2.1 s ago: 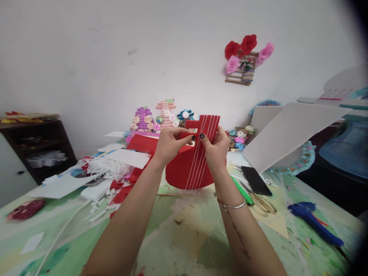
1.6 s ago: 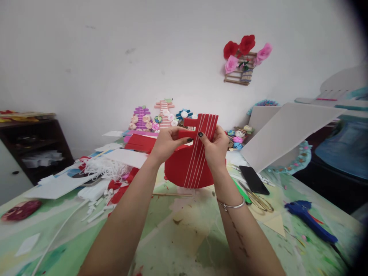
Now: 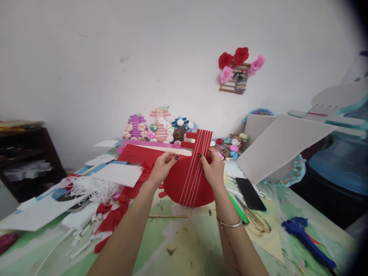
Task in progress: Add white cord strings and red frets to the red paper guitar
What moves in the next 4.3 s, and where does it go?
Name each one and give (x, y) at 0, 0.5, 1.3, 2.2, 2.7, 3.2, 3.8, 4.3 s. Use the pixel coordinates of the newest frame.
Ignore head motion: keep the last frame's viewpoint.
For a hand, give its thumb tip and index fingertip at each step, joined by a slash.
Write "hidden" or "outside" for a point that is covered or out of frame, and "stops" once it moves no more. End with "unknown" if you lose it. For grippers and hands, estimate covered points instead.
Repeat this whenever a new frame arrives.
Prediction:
red paper guitar with white strings: (190, 178) (188, 176) (186, 174) (196, 174) (195, 192) (194, 210) (192, 201) (192, 201)
small red rectangular piece: (162, 186) (162, 186) (162, 186) (162, 186) (162, 186) (161, 179) (190, 174) (190, 175)
left hand: (180, 158)/(179, 158) (177, 160)/(176, 159) (180, 134)/(180, 138) (159, 181)/(157, 179) (161, 187)/(162, 184) (163, 179)/(160, 179) (189, 171)/(191, 171) (191, 180)/(191, 174)
right hand: (202, 155)/(201, 150) (201, 159)/(198, 154) (201, 159)/(197, 155) (209, 161)/(207, 156) unknown

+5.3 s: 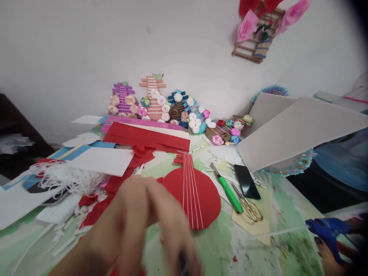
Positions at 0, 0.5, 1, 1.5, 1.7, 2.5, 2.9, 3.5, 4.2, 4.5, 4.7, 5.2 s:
blue hot glue gun: hidden hidden (245, 164) (213, 178) (212, 177) (213, 177) (214, 177) (214, 178) (215, 178) (216, 179) (209, 187) (229, 184)
small red rectangular piece: hidden hidden (142, 183) (179, 165) (179, 165) (179, 165) (179, 165) (179, 165) (180, 164) (180, 163) (181, 166) (183, 166)

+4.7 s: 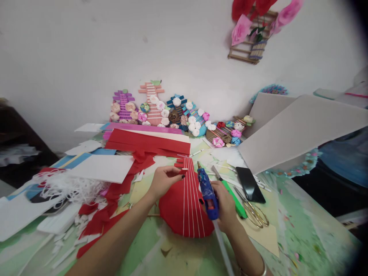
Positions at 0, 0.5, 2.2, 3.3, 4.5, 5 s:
red paper guitar with white strings: (188, 202) (188, 202) (190, 201) (188, 172) stops
blue hot glue gun: (208, 193) (230, 189) (328, 243) stops
small red rectangular piece: (181, 171) (182, 171) (230, 146) (221, 134) stops
left hand: (183, 177)/(182, 175) (187, 177)/(185, 174) (186, 176)/(178, 177) (176, 160)/(177, 157) stops
right hand: (207, 200)/(205, 193) (237, 198)/(236, 190) (234, 149)/(234, 148) (228, 133)/(225, 134) (225, 134)/(221, 135) (225, 134)/(222, 135)

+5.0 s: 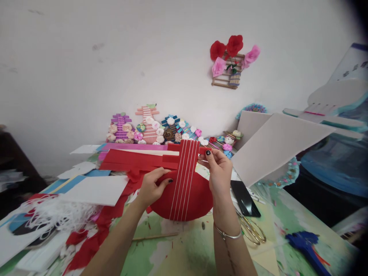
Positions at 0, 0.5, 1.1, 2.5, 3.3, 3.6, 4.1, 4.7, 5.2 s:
left hand: (169, 177)/(171, 174) (169, 178)/(171, 174) (169, 178)/(172, 174) (184, 172)/(181, 174) (183, 172)/(180, 175) (183, 172)/(179, 175) (182, 171)/(180, 173) (183, 172)/(180, 176) (182, 172)/(179, 176)
right hand: (208, 151)/(206, 152) (208, 151)/(206, 152) (208, 151)/(206, 152) (206, 150)/(204, 150) (205, 149)/(202, 150) (204, 149)/(203, 150) (202, 154)/(205, 143) stops

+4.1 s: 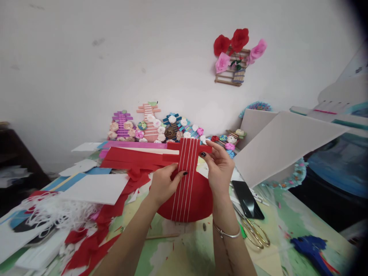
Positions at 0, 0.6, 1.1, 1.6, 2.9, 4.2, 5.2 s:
left hand: (183, 171)/(181, 173) (184, 172)/(181, 176) (183, 172)/(180, 176) (183, 172)/(180, 176) (184, 172)/(181, 176) (175, 146)/(173, 144) (190, 139)/(192, 143)
right hand: (205, 153)/(207, 142) (207, 155)/(208, 144) (208, 155)/(208, 144) (208, 155)/(208, 145) (209, 151)/(209, 147) (191, 159)/(199, 145) (205, 150)/(201, 150)

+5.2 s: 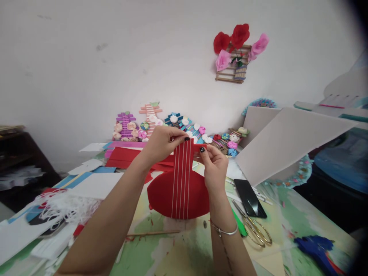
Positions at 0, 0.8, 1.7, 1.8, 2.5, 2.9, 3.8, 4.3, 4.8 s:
small red rectangular piece: (200, 148) (198, 149) (199, 150) (199, 150) (199, 150) (199, 151) (199, 149) (193, 140) (196, 141)
left hand: (187, 137)/(190, 141) (185, 137)/(191, 140) (187, 143)/(190, 142) (187, 144)/(190, 143) (186, 144)/(191, 145) (186, 144)/(191, 145) (184, 143)/(187, 143) (143, 133)/(146, 132) (157, 198)/(159, 193)
right hand: (201, 148)/(199, 148) (201, 149)/(198, 146) (203, 149)/(202, 145) (203, 150)/(203, 145) (203, 151)/(201, 147) (202, 150)/(201, 146) (204, 151)/(203, 140) (195, 176)/(197, 178) (196, 174)/(195, 175)

